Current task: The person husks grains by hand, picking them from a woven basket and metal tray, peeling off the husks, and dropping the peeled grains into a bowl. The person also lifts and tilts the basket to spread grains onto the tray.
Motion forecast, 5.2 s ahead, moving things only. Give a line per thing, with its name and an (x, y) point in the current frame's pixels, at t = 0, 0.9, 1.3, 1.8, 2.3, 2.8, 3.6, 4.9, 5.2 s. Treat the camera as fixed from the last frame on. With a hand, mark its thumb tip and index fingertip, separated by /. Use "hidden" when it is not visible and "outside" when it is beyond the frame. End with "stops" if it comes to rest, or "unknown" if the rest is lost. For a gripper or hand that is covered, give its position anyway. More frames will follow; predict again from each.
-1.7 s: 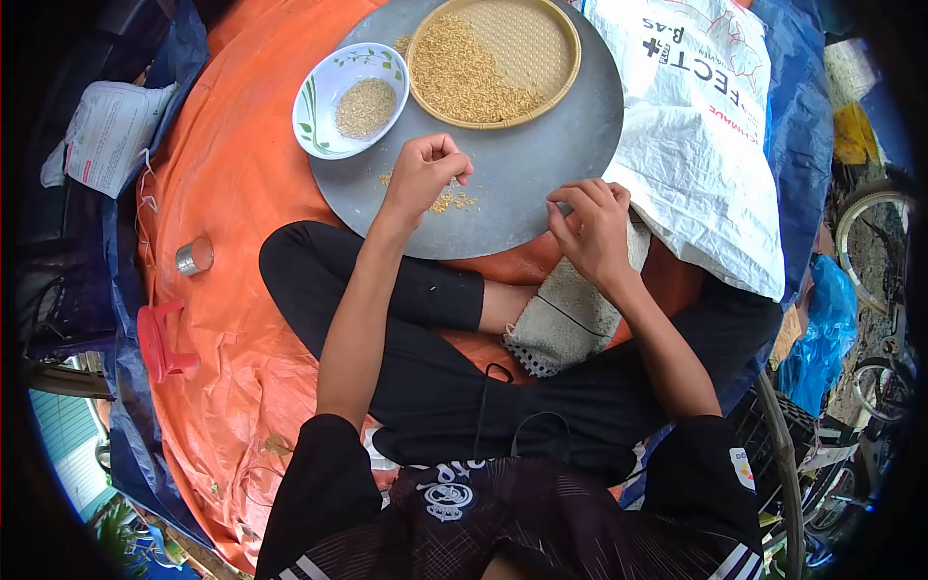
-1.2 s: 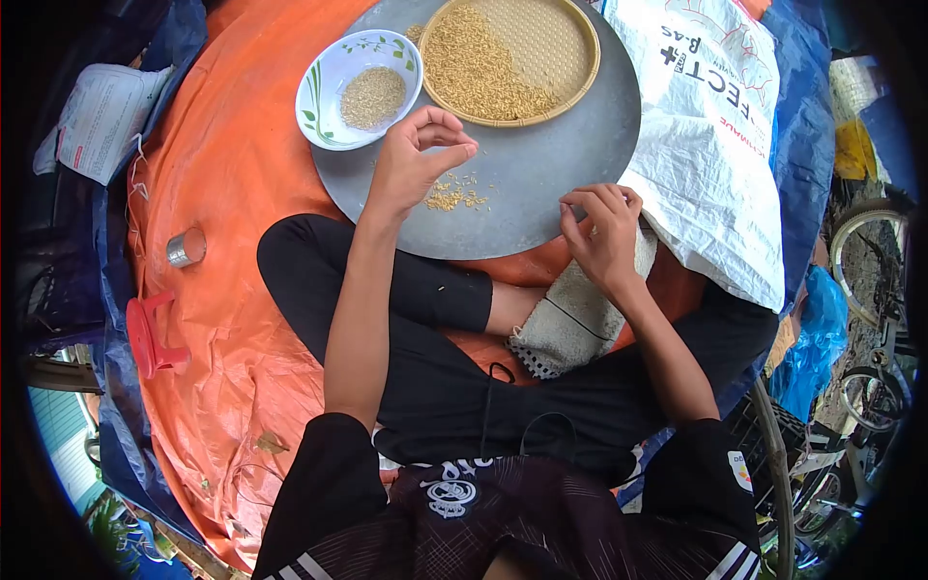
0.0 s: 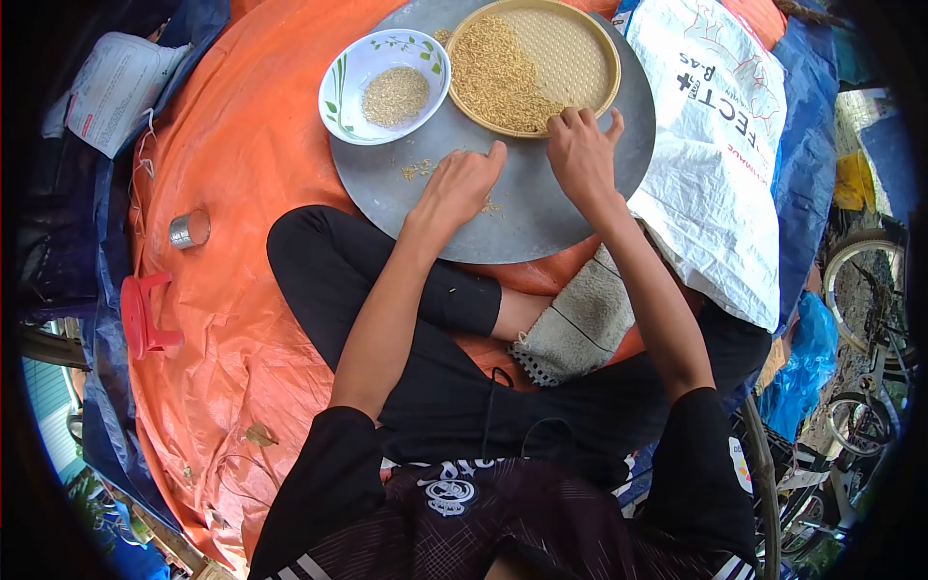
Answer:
round woven basket: (532, 68) (537, 133) stops
single rice grain: hidden (545, 203) (566, 238) (559, 243) (563, 239) (563, 242) (568, 240) (576, 243) (574, 246)
left hand: (483, 176)/(492, 158) (544, 207)/(537, 172) (560, 239)/(564, 197) (555, 242)/(557, 199) (555, 238)/(564, 211) (558, 244)/(567, 214) (562, 242)/(568, 216) (564, 244)/(579, 227) (567, 246)/(578, 224)
right hand: (560, 134)/(556, 133) (569, 235)/(571, 223) (570, 247)/(575, 237) (564, 252)/(570, 243) (568, 248)/(573, 243) (566, 250)/(575, 247) (572, 246)/(575, 245) stops

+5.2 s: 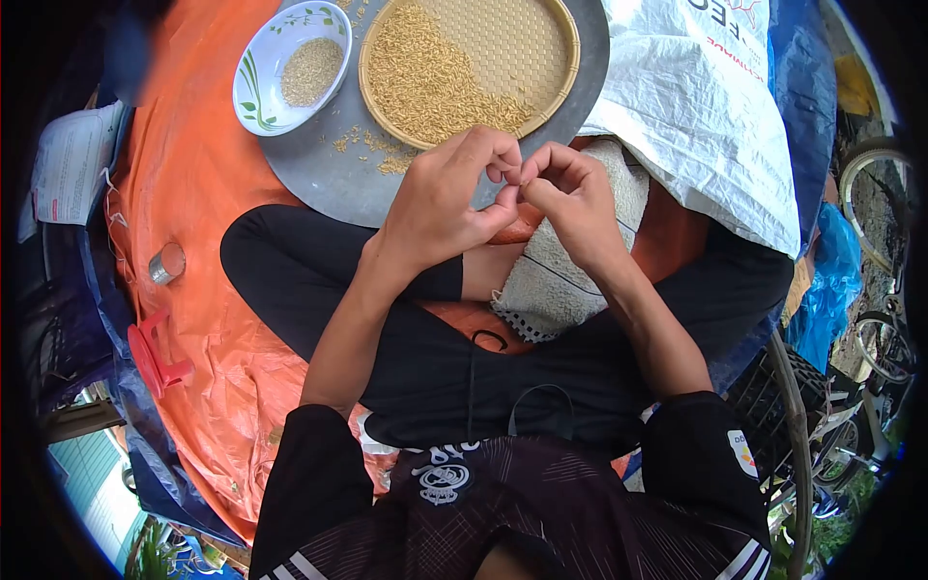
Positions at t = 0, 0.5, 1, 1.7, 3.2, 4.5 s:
single rice grain: (519, 184) (509, 186) (512, 187) (296, 92) hidden hidden
single rice grain: hidden hidden hidden hidden (494, 125) (517, 157)
left hand: (509, 187)/(511, 157) (498, 187)/(496, 146) (501, 191)/(508, 158) (301, 88)/(279, 84) (484, 125)/(473, 96) (511, 158)/(499, 105)
right hand: (520, 180)/(518, 181) (517, 192)/(511, 189) (521, 192)/(519, 191) (479, 201)/(482, 194) (497, 184)/(502, 177) (520, 169)/(526, 163)

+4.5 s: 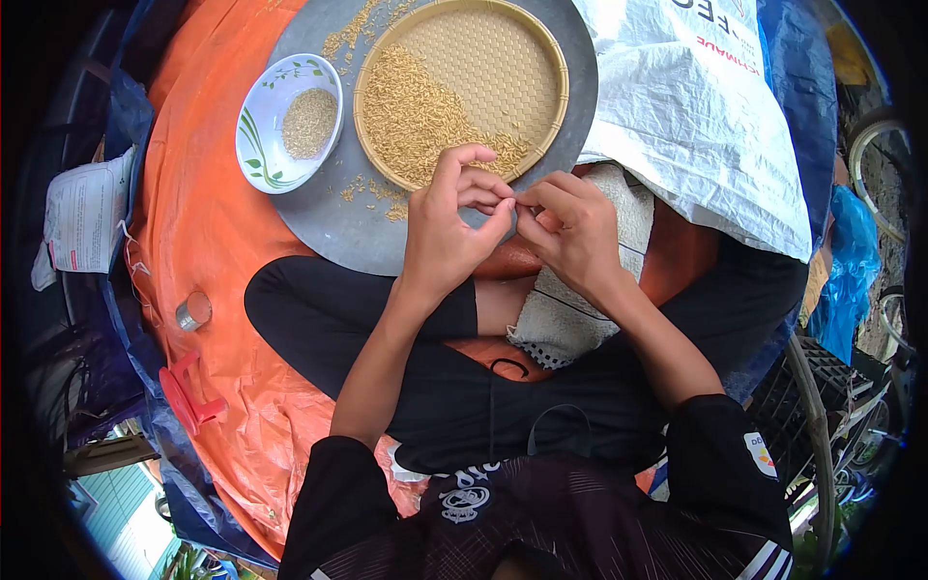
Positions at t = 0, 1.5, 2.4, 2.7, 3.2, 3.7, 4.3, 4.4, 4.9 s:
single rice grain: (515, 200) (510, 212) (502, 227) (501, 229) (503, 230) (507, 215) (506, 229) stops
left hand: (509, 202)/(491, 151) (504, 215)/(496, 175) (491, 229)/(496, 210) (492, 232)/(496, 213) (497, 234)/(501, 210) (475, 230)/(482, 203) (492, 233)/(498, 215) stops
right hand: (519, 211)/(524, 205) (513, 222)/(520, 214) (514, 235)/(510, 229) (514, 238)/(509, 231) (514, 235)/(506, 230) (513, 222)/(501, 230) (511, 234)/(499, 238) (515, 234)/(506, 237) (515, 232)/(509, 239)

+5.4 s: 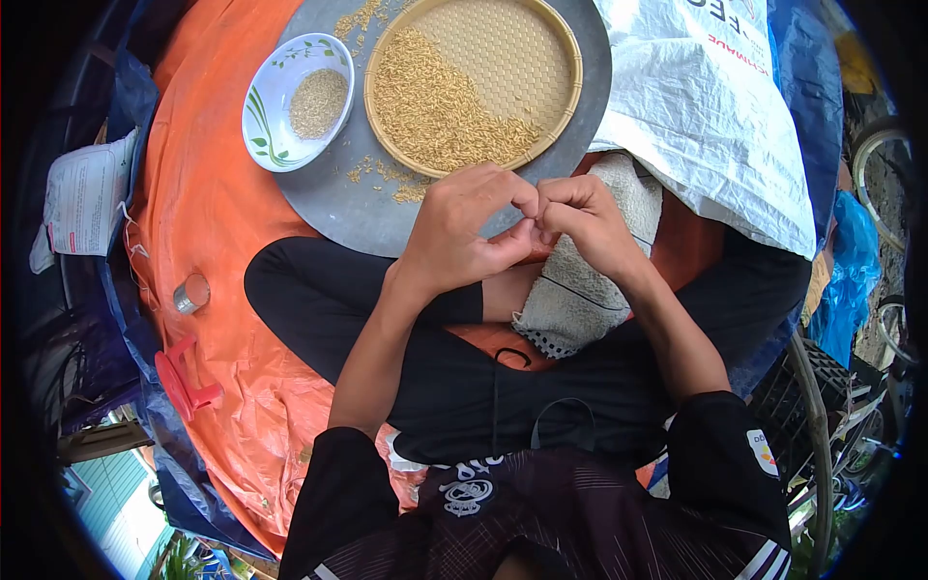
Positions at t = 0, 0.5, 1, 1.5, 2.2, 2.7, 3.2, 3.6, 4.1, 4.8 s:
single rice grain: (536, 219) (532, 216) (532, 216) (531, 215) (294, 128) hidden hidden hidden hidden hidden
single rice grain: hidden hidden hidden hidden hidden hidden (456, 120) (507, 151) (533, 180) (517, 202)
left hand: (521, 220)/(525, 205) (526, 218)/(521, 193) (521, 221)/(523, 201) (519, 221)/(523, 199) (296, 125)/(265, 123) (459, 141)/(460, 123) (452, 122)/(445, 109) (500, 146)/(451, 108) (528, 178)/(504, 139) (507, 202)/(522, 169)
right hand: (537, 212)/(535, 234) (539, 217)/(539, 235) (538, 217)/(536, 236) (536, 218)/(534, 230) (531, 216)/(526, 218) (519, 208)/(523, 204) (522, 204)/(525, 199) (530, 194)/(533, 186) (532, 192)/(532, 185) (529, 211)/(523, 201)

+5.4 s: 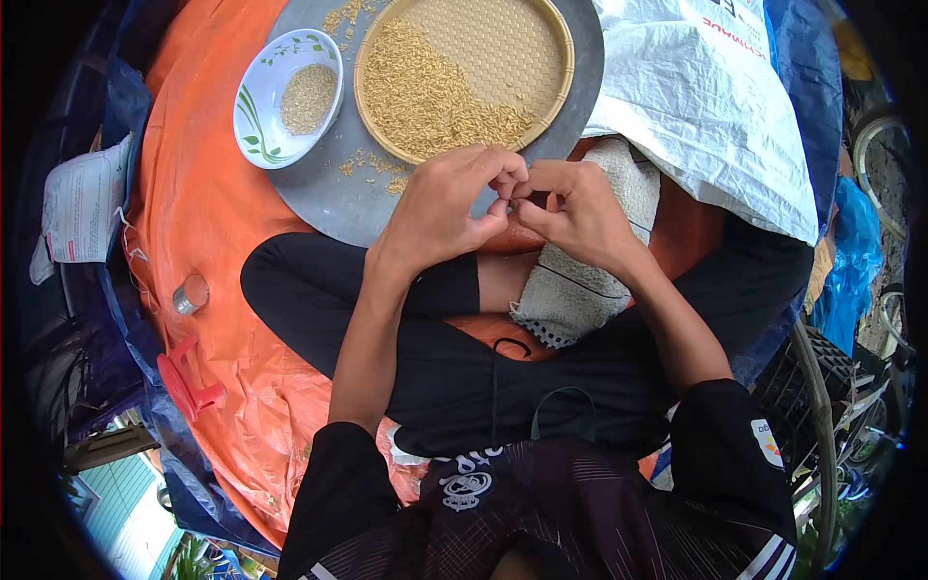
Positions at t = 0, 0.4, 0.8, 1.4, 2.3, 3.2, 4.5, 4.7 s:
single rice grain: (510, 202) (510, 204) (515, 202) (513, 193) (519, 194) (280, 110) hidden hidden
single rice grain: hidden hidden hidden hidden hidden hidden (513, 149) (523, 166)
left hand: (497, 200)/(516, 178) (498, 202)/(518, 175) (505, 204)/(526, 170) (473, 198)/(486, 168) (508, 199)/(509, 185) (289, 108)/(274, 121) (509, 151)/(492, 125) (519, 166)/(510, 141)
right hand: (523, 208)/(522, 200) (523, 211)/(520, 201) (528, 207)/(522, 204) (523, 200)/(512, 205) (522, 199)/(521, 206) (532, 202)/(541, 214) (516, 184)/(520, 169) (522, 188)/(521, 178)

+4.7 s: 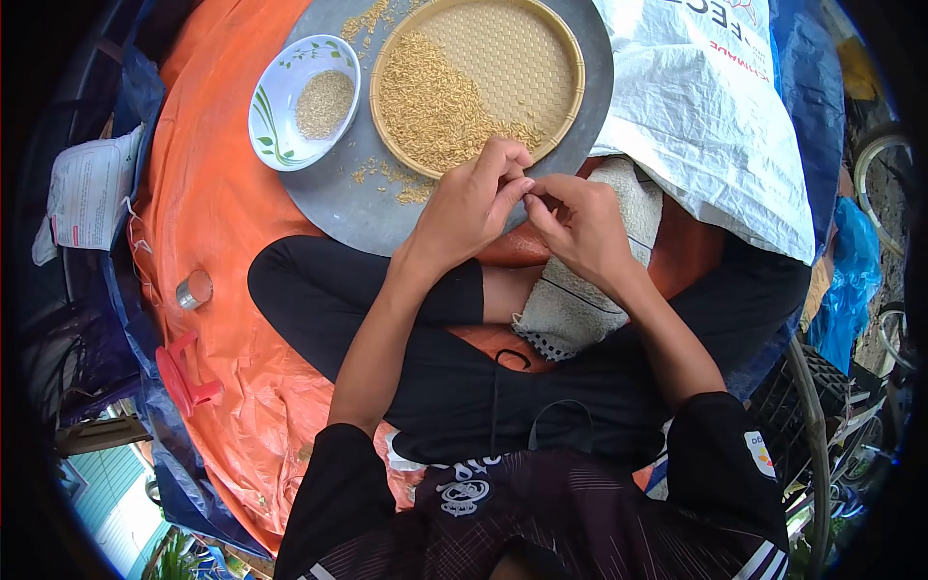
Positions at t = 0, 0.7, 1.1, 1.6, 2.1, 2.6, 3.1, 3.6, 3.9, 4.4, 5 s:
single rice grain: (532, 183) (521, 195) (520, 204) (517, 214) (522, 217) (524, 221) (529, 218) (535, 215) (529, 208) (531, 217) (428, 135)
left hand: (528, 182)/(521, 157) (518, 188)/(513, 155) (511, 207)/(526, 171) (509, 215)/(532, 180) (512, 220)/(539, 183) (515, 225)/(545, 190) (481, 206)/(498, 172) (524, 221)/(534, 194) (521, 212)/(526, 182) (518, 220)/(528, 196) (421, 138)/(410, 124)
right hand: (530, 204)/(529, 193) (531, 202)/(525, 203) (531, 208)/(522, 213) (527, 219)/(520, 229) (529, 219)/(523, 234) (536, 216)/(526, 232) (541, 209)/(524, 225) (535, 210)/(527, 231) (532, 211)/(516, 222) (532, 211)/(520, 229) (534, 217)/(534, 235)

